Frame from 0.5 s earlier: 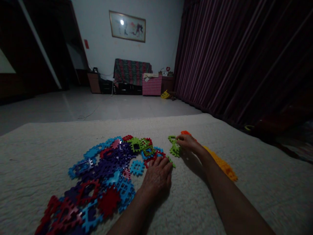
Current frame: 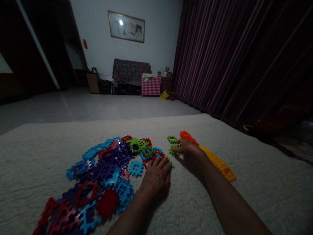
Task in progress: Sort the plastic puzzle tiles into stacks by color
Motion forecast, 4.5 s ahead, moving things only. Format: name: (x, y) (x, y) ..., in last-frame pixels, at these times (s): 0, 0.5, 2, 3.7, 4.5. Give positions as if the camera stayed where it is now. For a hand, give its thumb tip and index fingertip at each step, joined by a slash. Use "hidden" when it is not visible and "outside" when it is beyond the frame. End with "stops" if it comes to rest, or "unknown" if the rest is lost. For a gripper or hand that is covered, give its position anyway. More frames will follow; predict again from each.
green square tile: (173, 153) (173, 153) (172, 151) (168, 136) (170, 136)
left hand: (170, 172)/(174, 166) (170, 172)/(174, 166) (170, 172)/(173, 166) (161, 167)/(165, 167) (142, 158)/(142, 147)

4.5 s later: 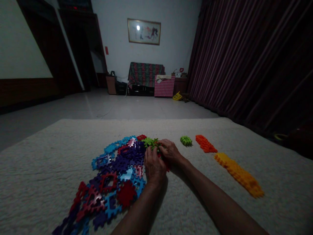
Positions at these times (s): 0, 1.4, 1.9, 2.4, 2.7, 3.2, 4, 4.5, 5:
green square frame tile: (151, 143) hidden (186, 138) (186, 139) (186, 139) (186, 139) (186, 139) (186, 139) hidden
green ring gear tile: (157, 146) (157, 146) (157, 146) (157, 146) (160, 148) (171, 141) (169, 146) (173, 141) (186, 138)
left hand: (157, 158)/(157, 147) (160, 158)/(162, 152) (160, 158)/(161, 152) (160, 159)/(163, 153) (162, 159)/(165, 153) (161, 160)/(165, 158) stops

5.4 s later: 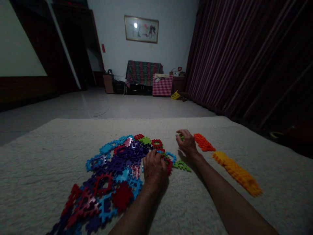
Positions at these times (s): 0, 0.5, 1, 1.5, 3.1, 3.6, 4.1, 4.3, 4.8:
solid green gear tile: (146, 140) (146, 140) (146, 140) (146, 140) hidden (150, 137) (164, 145) (160, 145) (160, 145)
green toothed tile: hidden hidden (158, 145) (158, 145) (157, 146) (163, 142) (165, 148) stops
green triangle tile: (182, 166) (182, 166) (182, 166) (182, 166) (182, 166) (182, 166) (182, 166) (181, 173) (177, 191)
left hand: (159, 159)/(163, 158) (160, 157)/(161, 157) (139, 138)/(139, 137) (129, 138)/(130, 138) unknown
right hand: (177, 136)/(175, 133) (160, 148)/(155, 146) (164, 143)/(161, 145) (163, 143)/(161, 146) (161, 147)/(157, 141) (164, 145)/(163, 139) (172, 147)/(169, 142) (167, 157)/(165, 150) (174, 159)/(172, 155)

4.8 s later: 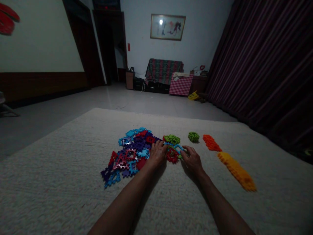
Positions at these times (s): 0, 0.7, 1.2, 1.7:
left hand: (166, 149)/(168, 147) (169, 155)/(172, 151) (163, 155)/(169, 153) (164, 156)/(170, 150)
right hand: (182, 150)/(181, 147) (178, 154)/(177, 150) (178, 156)/(176, 150) (174, 159)/(173, 150)

